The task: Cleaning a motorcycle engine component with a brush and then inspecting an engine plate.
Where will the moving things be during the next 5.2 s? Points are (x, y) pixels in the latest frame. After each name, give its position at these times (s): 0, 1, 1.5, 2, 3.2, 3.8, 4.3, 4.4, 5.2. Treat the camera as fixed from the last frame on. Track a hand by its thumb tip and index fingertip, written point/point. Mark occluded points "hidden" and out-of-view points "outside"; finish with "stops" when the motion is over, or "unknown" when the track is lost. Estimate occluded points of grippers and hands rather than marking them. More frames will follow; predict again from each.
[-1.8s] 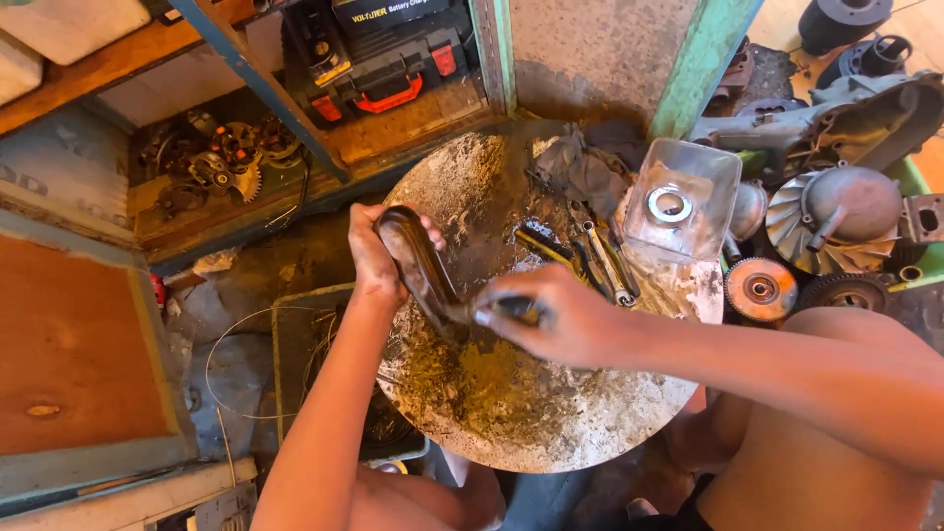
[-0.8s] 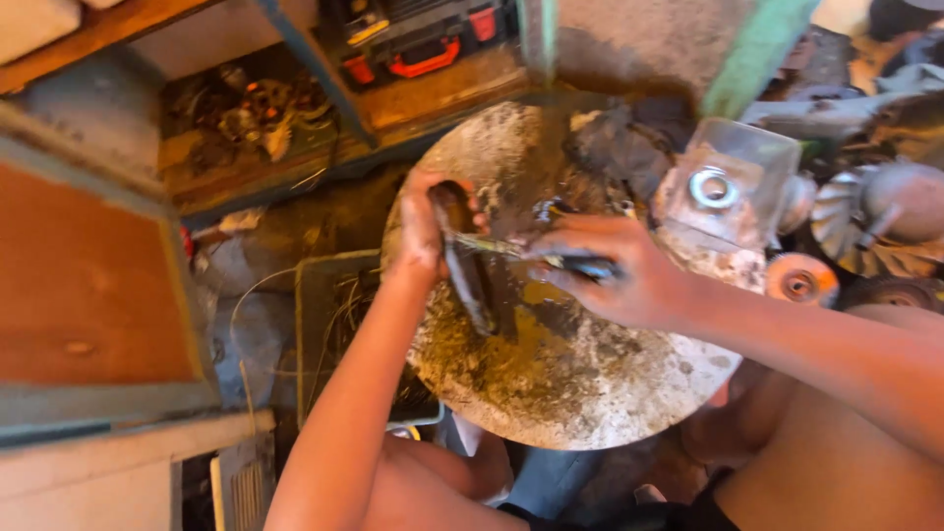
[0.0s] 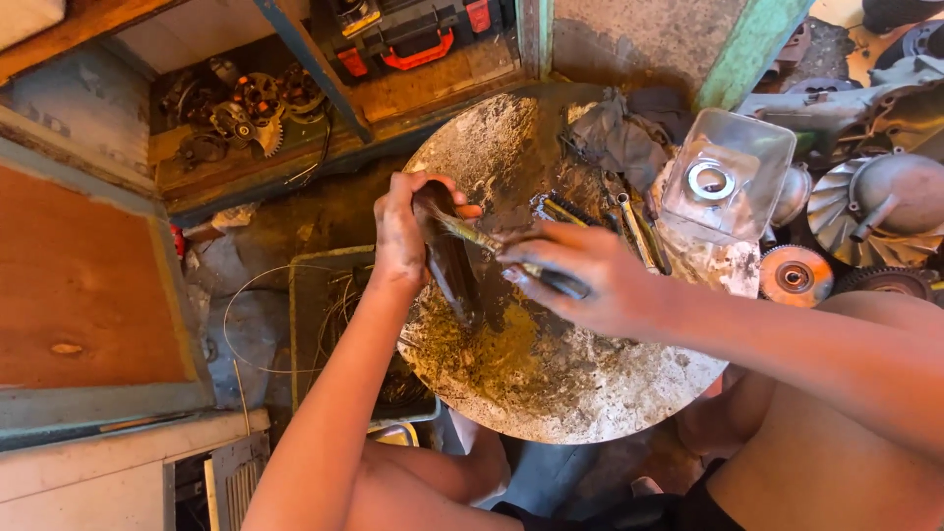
paintbrush with black handle: (509, 255) (518, 269) (542, 285) (535, 222) (519, 210) (550, 221) (553, 185) (553, 218) (497, 242)
dark elongated metal engine cover: (447, 254) (448, 254) (459, 243) (462, 236) (442, 220) (425, 202) (465, 229) (446, 223) (449, 239)
left hand: (425, 169)/(454, 185) (416, 170)/(436, 185) (426, 180)/(422, 205) (455, 173)/(460, 193) (383, 170)/(398, 180) (369, 135)/(386, 154) (436, 155)/(448, 177) (407, 151)/(422, 173) (410, 186)/(423, 196)
right hand: (514, 276)/(504, 269) (531, 285)/(516, 284) (541, 299)/(533, 301) (546, 241)/(533, 231) (542, 209)/(535, 204) (567, 207)/(560, 206) (568, 174)/(564, 173) (571, 200)/(566, 200) (538, 283)/(511, 280)

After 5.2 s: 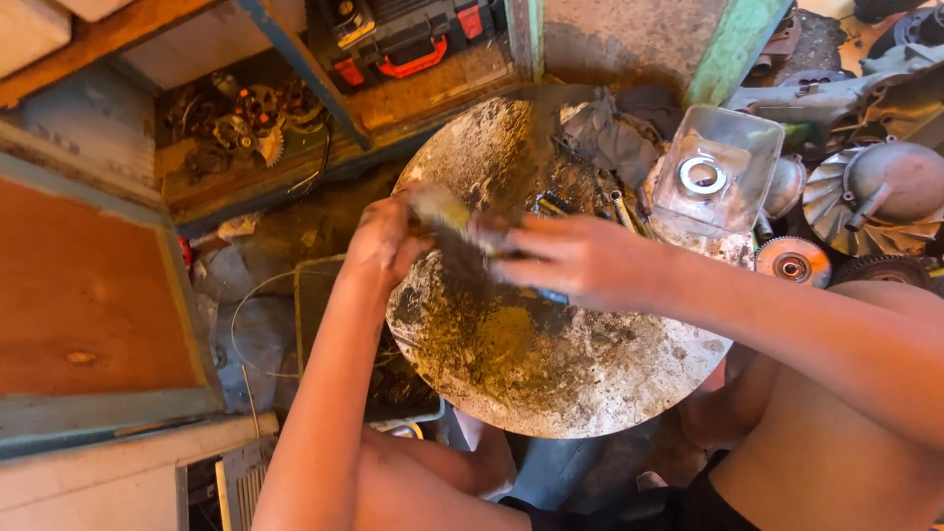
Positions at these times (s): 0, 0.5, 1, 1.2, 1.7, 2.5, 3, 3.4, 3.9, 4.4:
paintbrush with black handle: (490, 239) (483, 281) (488, 234) (497, 295) (542, 248) (614, 213) (771, 109) (755, 149) stops
dark elongated metal engine cover: (447, 239) (409, 230) (424, 250) (383, 237) (360, 192) (355, 194) (464, 208) (581, 211) (853, 140) outside
left hand: (407, 189)/(420, 198) (340, 192)/(354, 202) (355, 198)/(376, 202) (342, 192)/(351, 188) (389, 190)/(353, 198) (307, 180)/(297, 218) (475, 216)/(425, 238) (588, 242)/(554, 258) (884, 205)/(850, 201) (893, 179)/(884, 177)
right hand: (531, 278)/(504, 276) (535, 313)/(510, 323) (501, 257)/(483, 250) (521, 315)/(499, 318) (552, 264)/(541, 262) (637, 223)/(635, 190) (764, 100)/(772, 102) (753, 168)/(776, 132) (853, 115)/(868, 79) outside

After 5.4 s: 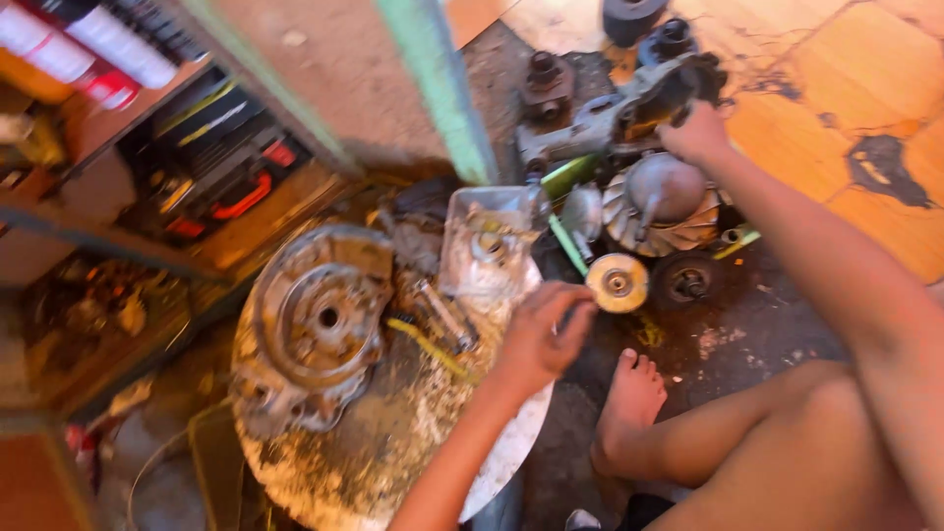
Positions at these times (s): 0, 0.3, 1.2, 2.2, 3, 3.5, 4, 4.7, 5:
paintbrush with black handle: (499, 229) (499, 229) (473, 214) (270, 309) (275, 311) (263, 364) (325, 330) (316, 338) (319, 338)
round grey engine casing plate: (314, 324) (314, 324) (314, 324) (311, 338) (313, 336) (315, 372) (328, 379) (328, 377) (332, 364)
left hand: (591, 308)/(597, 298) (403, 361)/(405, 355) (238, 389)/(201, 377) (259, 401)/(220, 380) (264, 396)/(247, 367) (266, 446)/(249, 415) (274, 444)/(259, 405) (278, 439)/(248, 402) (274, 447)/(285, 425)
right hand: (661, 125)/(669, 121) (501, 239)/(506, 206) (462, 212)/(479, 201) (278, 321)/(274, 322) (259, 318)/(280, 297) (267, 398)/(263, 391) (332, 346)/(305, 333) (324, 359)/(325, 353) (329, 363)/(321, 343)

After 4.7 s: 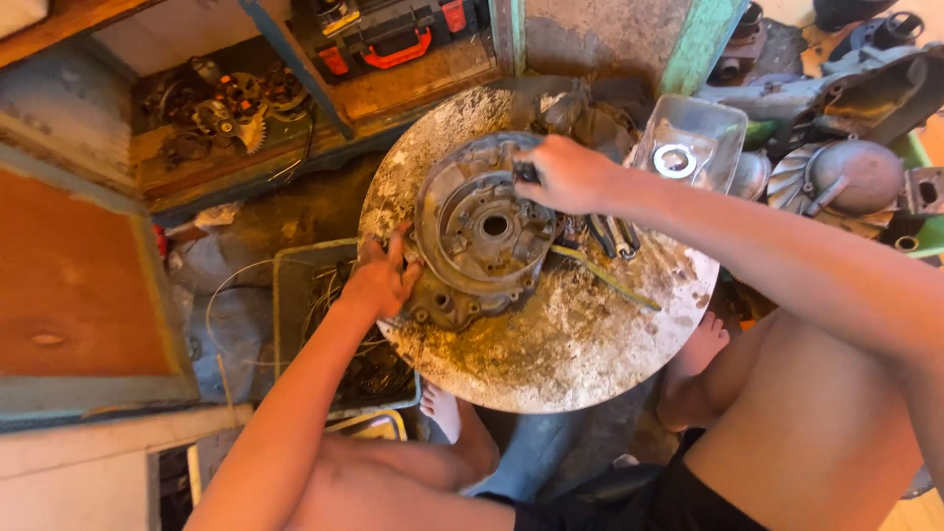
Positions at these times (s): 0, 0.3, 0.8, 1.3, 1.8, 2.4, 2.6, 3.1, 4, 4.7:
paintbrush with black handle: (522, 171) (531, 169) (524, 191) (514, 181) (669, 58) (687, 110) (579, 121) (483, 204) (511, 219) (519, 230)
left hand: (421, 266)/(400, 224) (407, 275)/(416, 262) (415, 263)/(398, 223) (428, 276)/(401, 237) (436, 294)/(408, 245) (437, 297)/(409, 249) (437, 296)/(410, 250) (438, 292)/(407, 249) (439, 287)/(404, 247) (441, 288)/(405, 234)
right hand: (522, 194)/(520, 191) (532, 198)/(523, 179) (526, 204)/(512, 181) (510, 205)/(530, 206) (652, 67)/(683, 80) (677, 114)/(719, 121) (585, 132)/(569, 127) (464, 203)/(478, 202) (522, 226)/(515, 218) (529, 233)/(528, 217)

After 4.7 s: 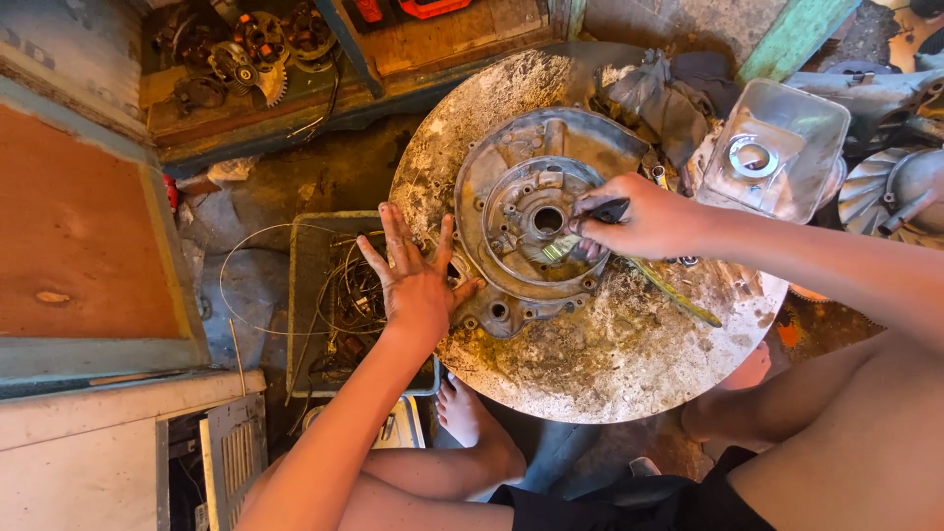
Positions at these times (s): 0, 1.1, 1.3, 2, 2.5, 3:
paintbrush with black handle: (581, 229) (575, 207) (575, 211) (578, 218) (586, 215) (574, 228)
left hand: (480, 280)/(444, 217) (482, 280)/(449, 212) (482, 282)/(452, 213) (408, 214)/(450, 223) (440, 237)/(456, 238) (421, 237)/(452, 242)
right hand: (594, 234)/(591, 213) (594, 214)/(581, 208) (593, 221)/(582, 215) (591, 223)/(583, 209) (583, 227)/(579, 207) (584, 230)/(569, 222)

